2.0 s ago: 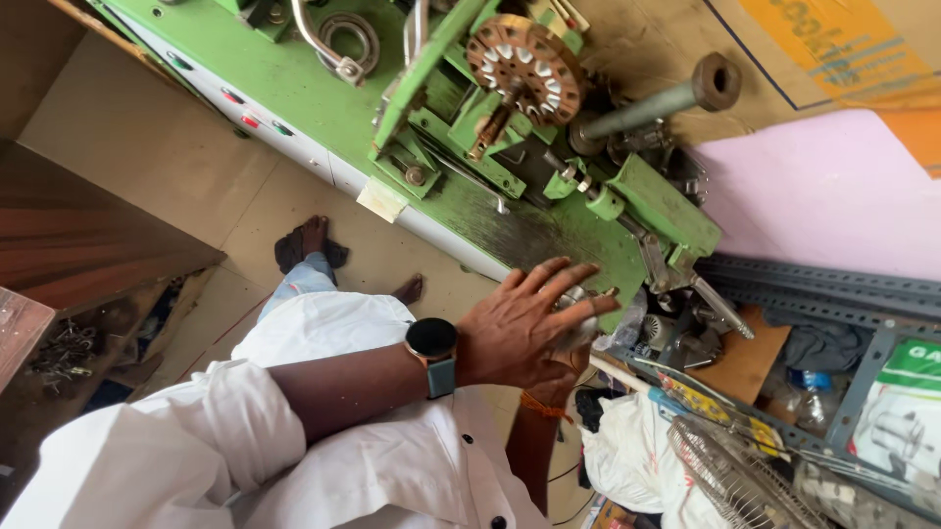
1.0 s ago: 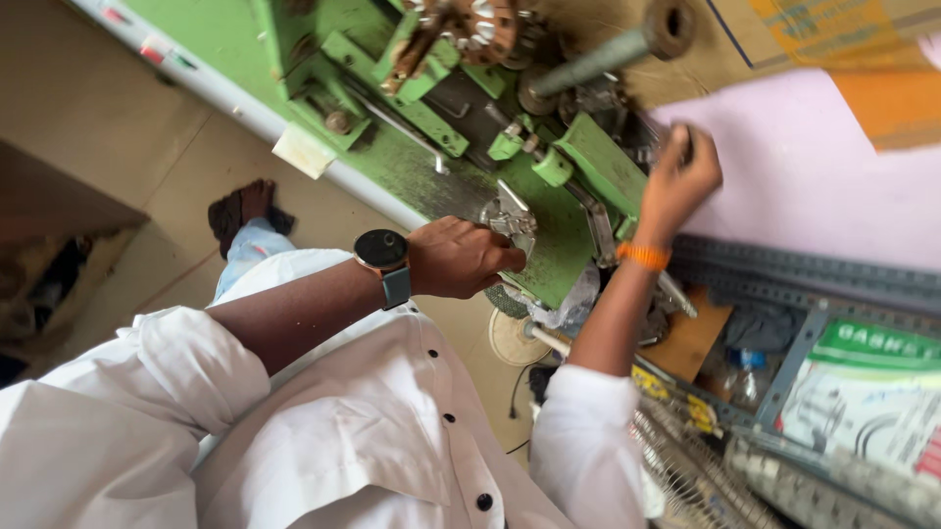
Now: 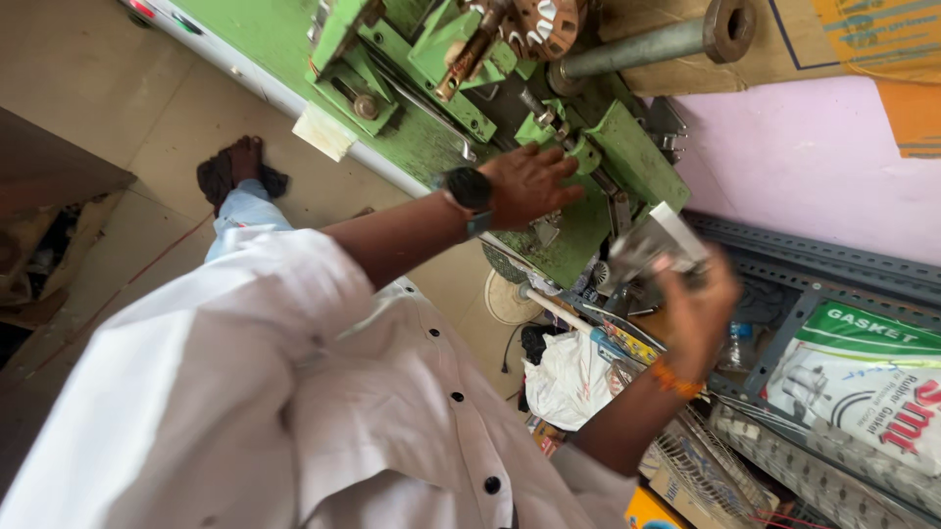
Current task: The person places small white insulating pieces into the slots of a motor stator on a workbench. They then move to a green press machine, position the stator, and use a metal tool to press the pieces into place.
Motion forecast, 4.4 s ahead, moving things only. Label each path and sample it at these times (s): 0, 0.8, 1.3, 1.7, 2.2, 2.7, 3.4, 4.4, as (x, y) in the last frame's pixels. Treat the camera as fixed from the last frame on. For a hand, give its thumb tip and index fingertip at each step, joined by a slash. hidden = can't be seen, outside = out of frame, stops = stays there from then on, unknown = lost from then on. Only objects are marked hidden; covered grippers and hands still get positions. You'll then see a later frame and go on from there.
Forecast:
steel winding former with round base and angled plates: (541, 228) (554, 222) (554, 231) (554, 239) (555, 248) (555, 248) (602, 228) (723, 33)
steel winding former with round base and angled plates: (656, 247) (708, 268) (753, 285) (742, 196) hidden hidden (616, 92) hidden
left hand: (532, 205)/(561, 192) (542, 232)/(551, 188) (700, 299)/(736, 207) (710, 214)/(733, 157) (672, 90)/(688, 59) unknown
right hand: (657, 260)/(679, 246) (636, 296)/(642, 268) (775, 319)/(796, 263) (722, 271)/(734, 206) (651, 298)/(639, 285) (617, 308)/(607, 296) (589, 315)/(604, 287) (762, 31)/outside

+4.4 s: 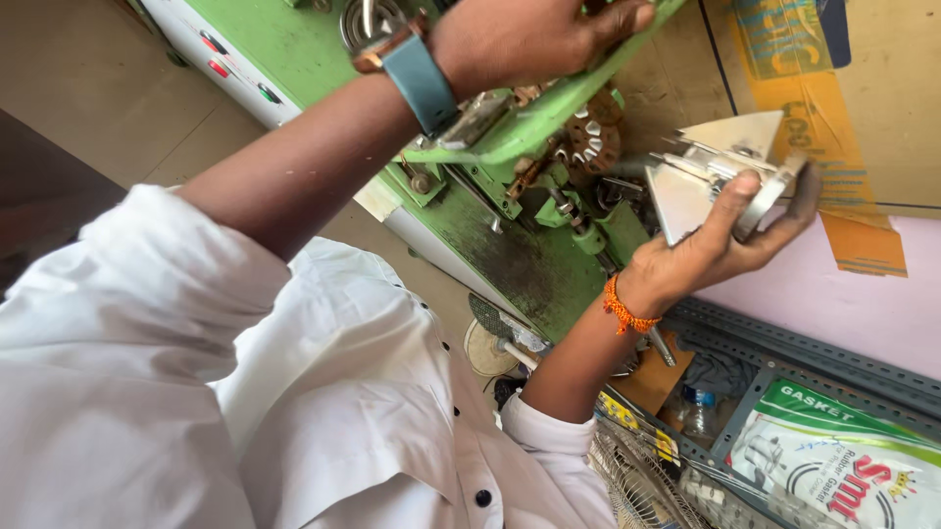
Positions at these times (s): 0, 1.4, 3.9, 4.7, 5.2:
steel winding former with round base and angled plates: (723, 179) (666, 181) (637, 189) (556, 296) (518, 250)
right hand: (750, 181)/(812, 166) (681, 179)/(732, 180) (656, 214)/(646, 181) (577, 312)/(536, 286) (577, 358)/(574, 342)

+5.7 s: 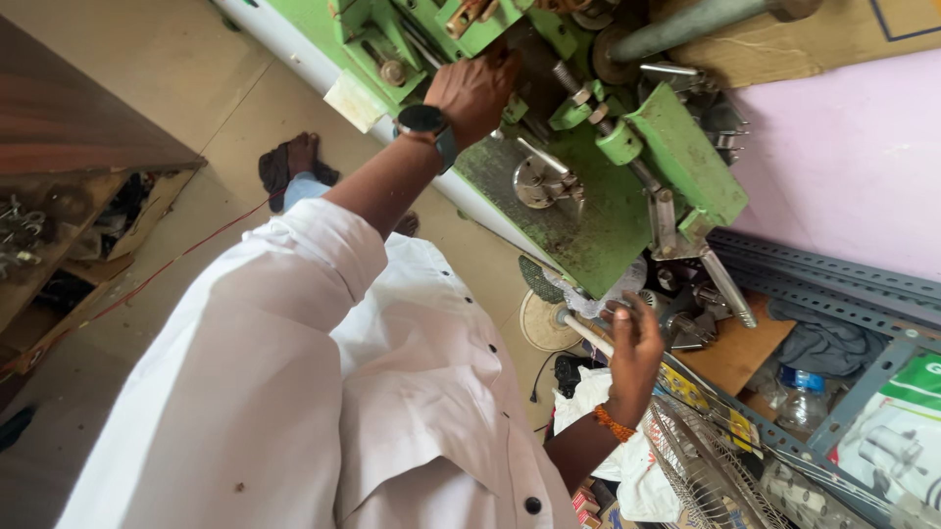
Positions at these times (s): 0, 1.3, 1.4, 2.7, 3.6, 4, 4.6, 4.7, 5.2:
steel winding former with round base and angled plates: (545, 178) (548, 187) (548, 187) (546, 213) (560, 211) (564, 216) (565, 226) (564, 226) (577, 210)
dark L-shaped hex key: hidden (558, 256) (559, 254) (564, 297) (569, 241) (558, 243) hidden hidden hidden
left hand: (501, 72)/(512, 61) (538, 184)/(574, 166) (534, 189)/(566, 169) (535, 217)/(570, 178) (548, 222)/(579, 187) (547, 232)/(579, 199) (548, 244)/(581, 214) (550, 245)/(582, 213) (580, 238)/(588, 194)
right hand: (619, 310)/(622, 295) (571, 263)/(562, 246) (569, 260)/(558, 246) (582, 289)/(579, 287) (567, 222)/(566, 225) (568, 235)/(554, 236) (565, 237)/(554, 245) (564, 239)/(556, 241) (566, 239)/(581, 237)

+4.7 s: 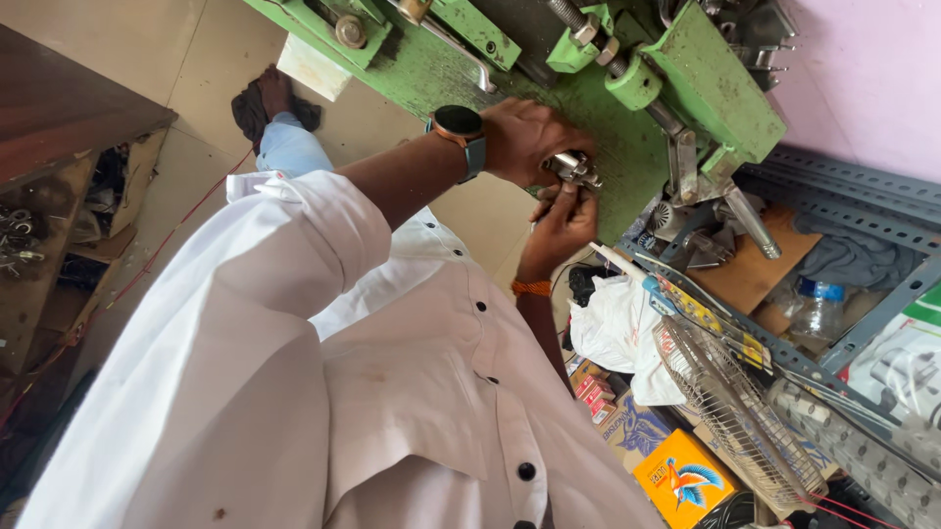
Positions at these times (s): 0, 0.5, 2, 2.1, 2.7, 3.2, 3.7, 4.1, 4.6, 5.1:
steel winding former with round base and angled plates: (570, 169) (584, 149) (537, 161) (538, 162) (538, 165) (536, 163) (538, 159) (530, 158) (524, 155) (530, 148)
left hand: (556, 192)/(590, 151) (589, 183)/(596, 128) (518, 189)/(553, 153) (519, 189)/(553, 153) (521, 197)/(552, 153) (516, 191)/(548, 150) (517, 187)/(552, 151) (508, 184)/(545, 154) (507, 181)/(542, 145) (507, 173)/(546, 140)
right hand: (572, 180)/(563, 181) (573, 183)/(590, 177) (578, 170)/(568, 191) (579, 172)/(569, 191) (588, 170)/(580, 196) (593, 171)/(563, 189) (581, 173)/(572, 198) (574, 169)/(560, 187) (565, 173)/(555, 174) (590, 174)/(568, 170)

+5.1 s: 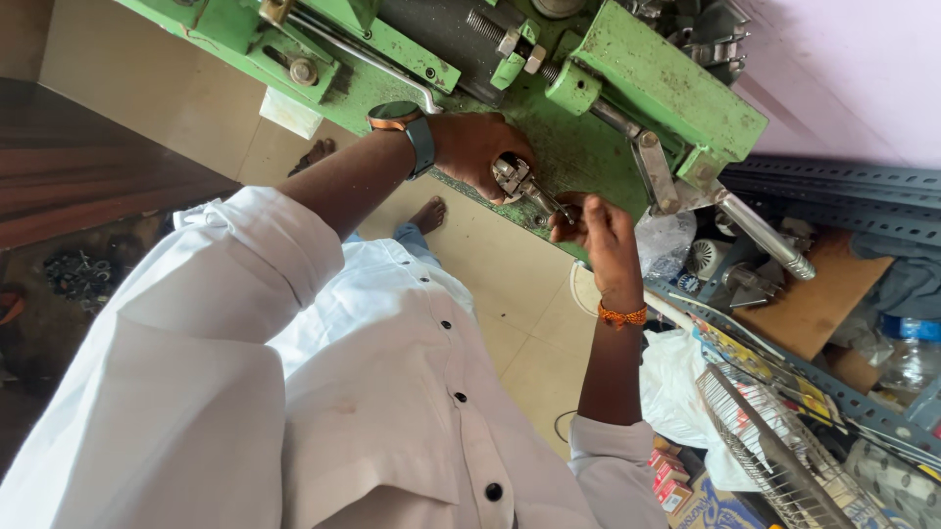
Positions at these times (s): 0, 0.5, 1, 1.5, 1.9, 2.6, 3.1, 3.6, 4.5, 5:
steel winding former with round base and angled plates: (516, 178) (521, 167) (513, 180) (523, 178) (527, 170) (543, 163) stops
dark L-shaped hex key: (553, 209) (593, 177) (586, 162) stops
left hand: (493, 203)/(534, 169) (520, 200)/(539, 144) (545, 133)/(526, 146) (550, 135)/(539, 132) (558, 125)/(545, 121) (569, 119)/(553, 113) (574, 116)/(557, 109) (576, 120)/(556, 112) (579, 116)/(556, 105) (582, 117)/(555, 103)
right hand: (580, 199)/(561, 198) (606, 187)/(613, 174) (550, 174)/(545, 173) (551, 179)/(546, 177) (559, 172)/(551, 177) (560, 164)/(553, 175) (560, 164)/(555, 170) (561, 168)/(555, 172) (572, 179)/(561, 170) (578, 181)/(570, 169)

